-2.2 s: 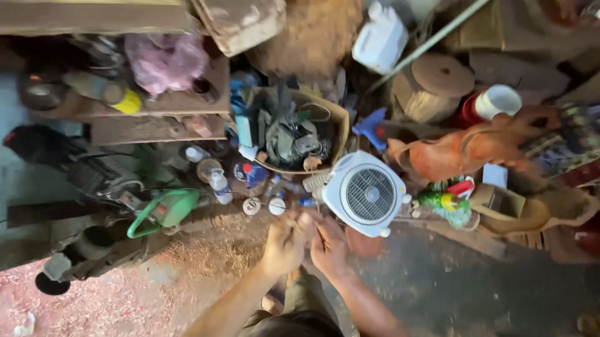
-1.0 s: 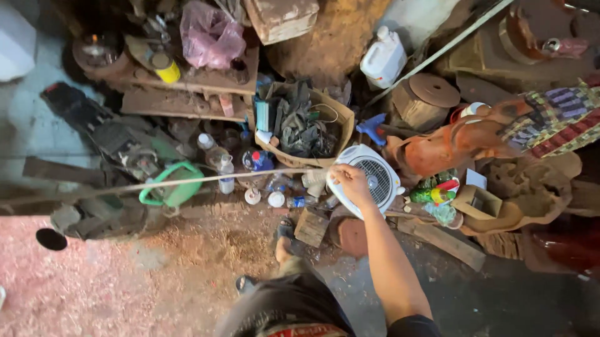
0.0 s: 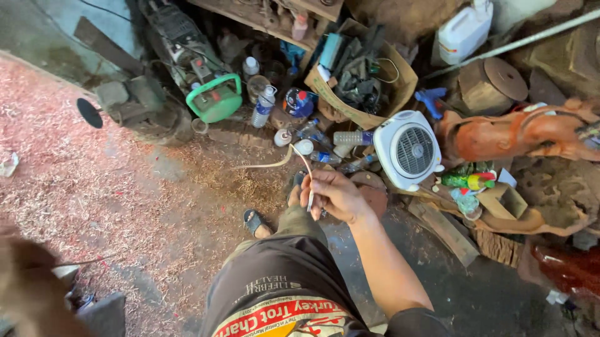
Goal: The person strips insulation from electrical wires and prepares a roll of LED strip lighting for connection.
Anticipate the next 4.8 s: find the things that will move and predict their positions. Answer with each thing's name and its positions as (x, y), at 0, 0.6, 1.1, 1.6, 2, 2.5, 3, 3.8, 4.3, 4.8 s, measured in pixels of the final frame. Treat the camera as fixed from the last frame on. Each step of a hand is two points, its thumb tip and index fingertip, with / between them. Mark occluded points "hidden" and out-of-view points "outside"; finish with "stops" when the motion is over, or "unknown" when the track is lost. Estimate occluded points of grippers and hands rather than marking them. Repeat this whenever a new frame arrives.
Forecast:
white USB cable: (285, 161) (215, 236) (144, 203) (185, 194) (152, 249) (246, 335) outside outside outside outside
right hand: (313, 180)/(305, 187) (230, 233)/(236, 238) (191, 224)/(194, 223) (243, 204)/(242, 202) (215, 237)/(216, 235) (242, 304)/(242, 300) outside outside outside outside

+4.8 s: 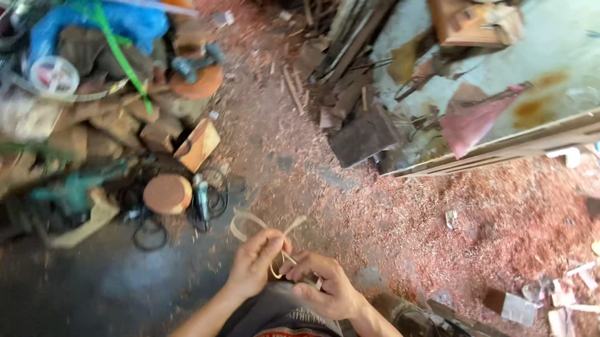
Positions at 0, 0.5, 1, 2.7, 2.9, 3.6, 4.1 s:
white USB cable: (281, 242) (284, 154) (279, 98) outside outside outside outside
left hand: (279, 242)/(284, 247) (308, 167)/(309, 172) (306, 119)/(307, 120) outside outside outside outside
right hand: (296, 287)/(296, 275) (336, 187)/(333, 181) (321, 100)/(320, 98) outside outside outside outside

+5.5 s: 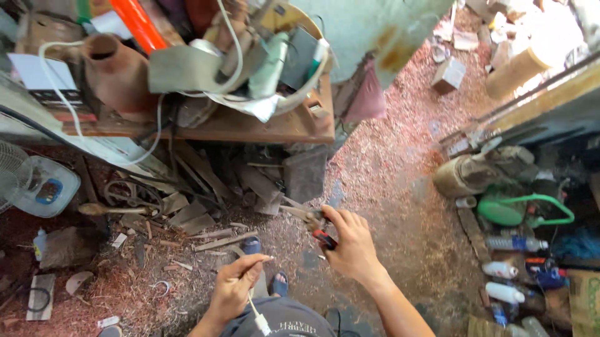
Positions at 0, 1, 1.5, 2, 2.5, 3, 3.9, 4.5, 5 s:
white USB cable: (253, 304) (268, 242) (279, 201) (394, 247) outside outside outside outside outside
red-handled snips: (314, 225) (329, 50) (289, 60) hidden hidden hidden hidden hidden hidden
left hand: (260, 268)/(268, 262) (282, 217)/(286, 216) (290, 219)/(292, 223) (395, 301)/(397, 299) outside outside outside outside outside
right hand: (326, 243)/(325, 206) (321, 69)/(343, 33) (316, 222)/(323, 202) (397, 321)/(396, 319) outside outside (330, 336)/(325, 334) unknown

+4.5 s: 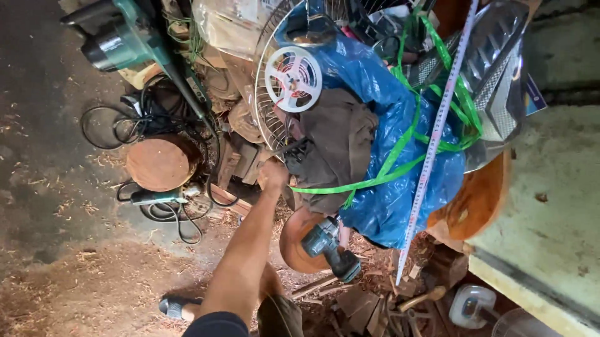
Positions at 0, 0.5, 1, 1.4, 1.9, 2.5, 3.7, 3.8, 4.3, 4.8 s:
white USB cable: (281, 308) (263, 318) outside outside outside outside outside outside outside outside
dark utility knife blade: hidden (205, 224) outside outside outside outside outside outside outside outside
left hand: (281, 163)/(276, 167) (198, 240)/(213, 237) outside outside outside outside outside outside outside outside

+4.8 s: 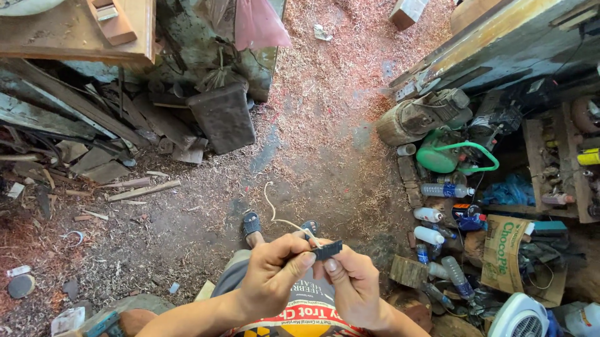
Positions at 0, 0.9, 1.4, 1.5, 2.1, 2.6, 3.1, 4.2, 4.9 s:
white USB cable: (286, 223) (318, 238) (301, 251) (289, 259) (318, 236) (317, 233) (315, 249) (327, 228) (306, 219)
dark utility knife blade: (326, 251) (328, 254) (269, 204) (258, 194) (323, 252) (323, 252) (302, 231) (333, 247) (306, 237)
left hand: (309, 260)/(313, 261) (311, 260)/(315, 264) (280, 231)/(284, 238) (246, 208)/(252, 212) (307, 259)/(308, 263) (306, 259)/(309, 263) (282, 235)/(288, 239) (315, 254)/(319, 262) (284, 239)/(288, 245)
right hand: (328, 259)/(315, 241) (337, 255)/(328, 247) (324, 262)/(317, 262) (325, 261)/(317, 263) (334, 246)/(322, 248) (333, 248)/(320, 249) (337, 252)/(328, 253) (341, 246)/(331, 240) (333, 253)/(326, 244)

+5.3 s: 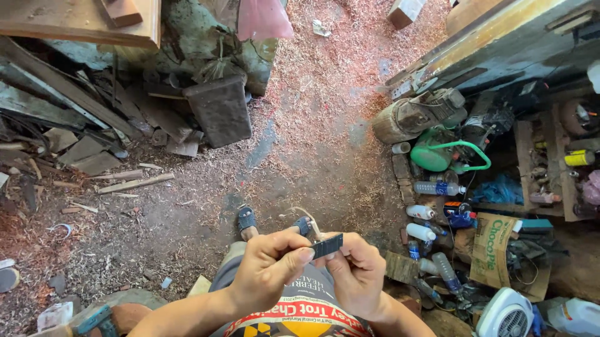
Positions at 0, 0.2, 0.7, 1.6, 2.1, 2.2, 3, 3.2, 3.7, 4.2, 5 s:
white USB cable: (311, 223) (311, 219) (300, 221) (303, 224) (306, 218) (306, 218) (315, 226) (312, 229) (297, 231) (291, 226) (315, 220)
dark utility knife blade: (327, 246) (327, 248) (327, 253) (291, 234) (322, 252) (322, 252) (275, 220) (328, 256) (323, 249) (325, 257) (328, 251)
left hand: (308, 254)/(313, 261) (298, 243)/(301, 250) (307, 260)/(312, 266) (266, 240)/(272, 244) (302, 263)/(307, 267) (302, 261)/(306, 267) (255, 225)/(262, 231) (308, 263)/(311, 267) (298, 254)/(303, 256) (305, 263)/(307, 269) (308, 258)/(313, 262)
right hand: (329, 250)/(323, 247) (320, 262)/(315, 257) (333, 254)/(319, 245) (331, 259)/(323, 247) (319, 260)/(317, 257) (319, 260)/(317, 257) (327, 249)/(325, 243) (328, 249)/(329, 239) (319, 261)/(321, 257) (328, 248)/(319, 233) (326, 253)/(316, 236)

